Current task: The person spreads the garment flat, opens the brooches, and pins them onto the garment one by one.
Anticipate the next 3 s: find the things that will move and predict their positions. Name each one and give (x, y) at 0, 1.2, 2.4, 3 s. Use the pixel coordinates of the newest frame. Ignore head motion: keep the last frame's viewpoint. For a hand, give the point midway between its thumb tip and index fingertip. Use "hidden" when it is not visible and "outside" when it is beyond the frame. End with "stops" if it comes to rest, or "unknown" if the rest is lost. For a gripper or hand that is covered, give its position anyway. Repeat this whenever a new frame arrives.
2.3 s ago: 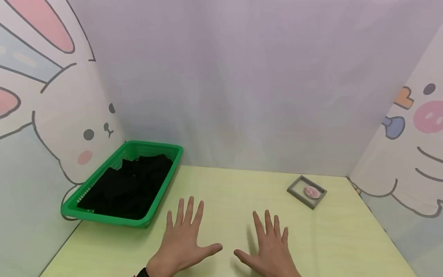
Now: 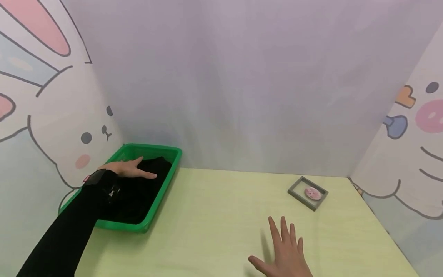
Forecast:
black button-up shirt: (133, 192) (137, 203) (131, 184) (157, 158)
left hand: (153, 167) (152, 187) (144, 161) (167, 133)

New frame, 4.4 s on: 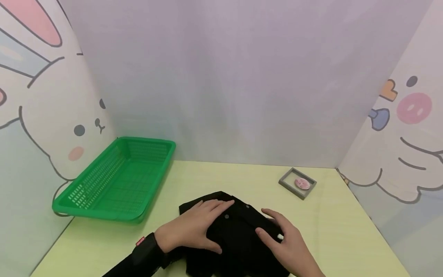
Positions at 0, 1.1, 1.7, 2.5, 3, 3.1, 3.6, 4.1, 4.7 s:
black button-up shirt: (235, 237) (232, 237) (228, 237) (222, 233) (225, 235) (225, 234) (227, 236) (230, 237) (236, 226)
left hand: (231, 224) (222, 204) (216, 202) (195, 219) (204, 237) (206, 241) (200, 250) (199, 235) (210, 197)
right hand: (260, 217) (260, 228) (265, 211) (249, 246) (256, 236) (251, 238) (253, 244) (264, 238) (268, 209)

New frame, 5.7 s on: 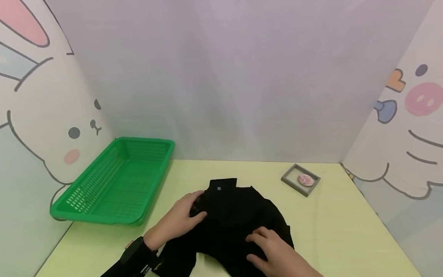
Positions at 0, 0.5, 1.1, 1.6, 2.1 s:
left hand: (209, 201) (196, 230) (195, 242) (190, 240) unknown
right hand: (248, 250) (246, 269) (250, 260) (294, 217) unknown

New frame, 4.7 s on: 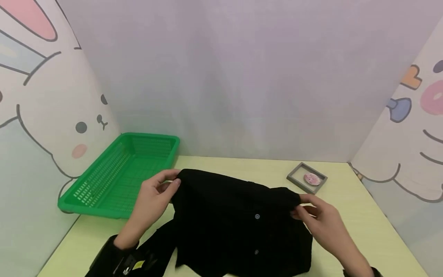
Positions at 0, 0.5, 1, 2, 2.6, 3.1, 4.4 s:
black button-up shirt: (241, 222) (236, 229) (235, 231) (238, 200) (236, 219) (236, 228) (236, 231)
left hand: (184, 177) (192, 218) (199, 265) (201, 216) (189, 252) outside (198, 202)
right hand: (296, 203) (282, 227) unknown

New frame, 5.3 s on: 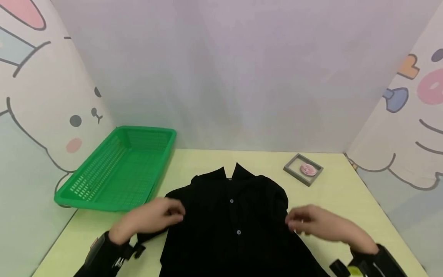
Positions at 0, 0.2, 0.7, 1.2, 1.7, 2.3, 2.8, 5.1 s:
black button-up shirt: (228, 225) (228, 225) (230, 222) (230, 224) (230, 224) (230, 216) (231, 212) (229, 220)
left hand: (188, 218) (199, 185) (208, 170) (210, 188) (206, 186) (206, 165) (210, 157) (114, 239)
right hand: (289, 225) (281, 193) (259, 173) (256, 189) (258, 188) (258, 167) (254, 159) (312, 202)

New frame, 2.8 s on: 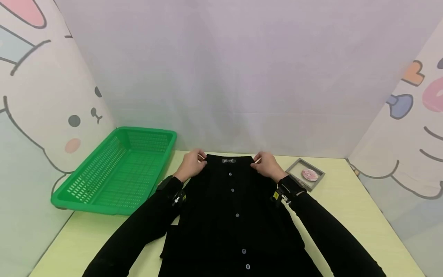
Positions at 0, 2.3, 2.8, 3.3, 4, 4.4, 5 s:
black button-up shirt: (231, 217) (229, 226) (229, 226) (235, 226) (224, 225) stops
left hand: (211, 159) (111, 243) (102, 236) (106, 240) (209, 267) (241, 266) (226, 260)
right hand: (256, 163) (314, 208) (315, 206) (322, 196) (248, 246) (251, 237) (292, 217)

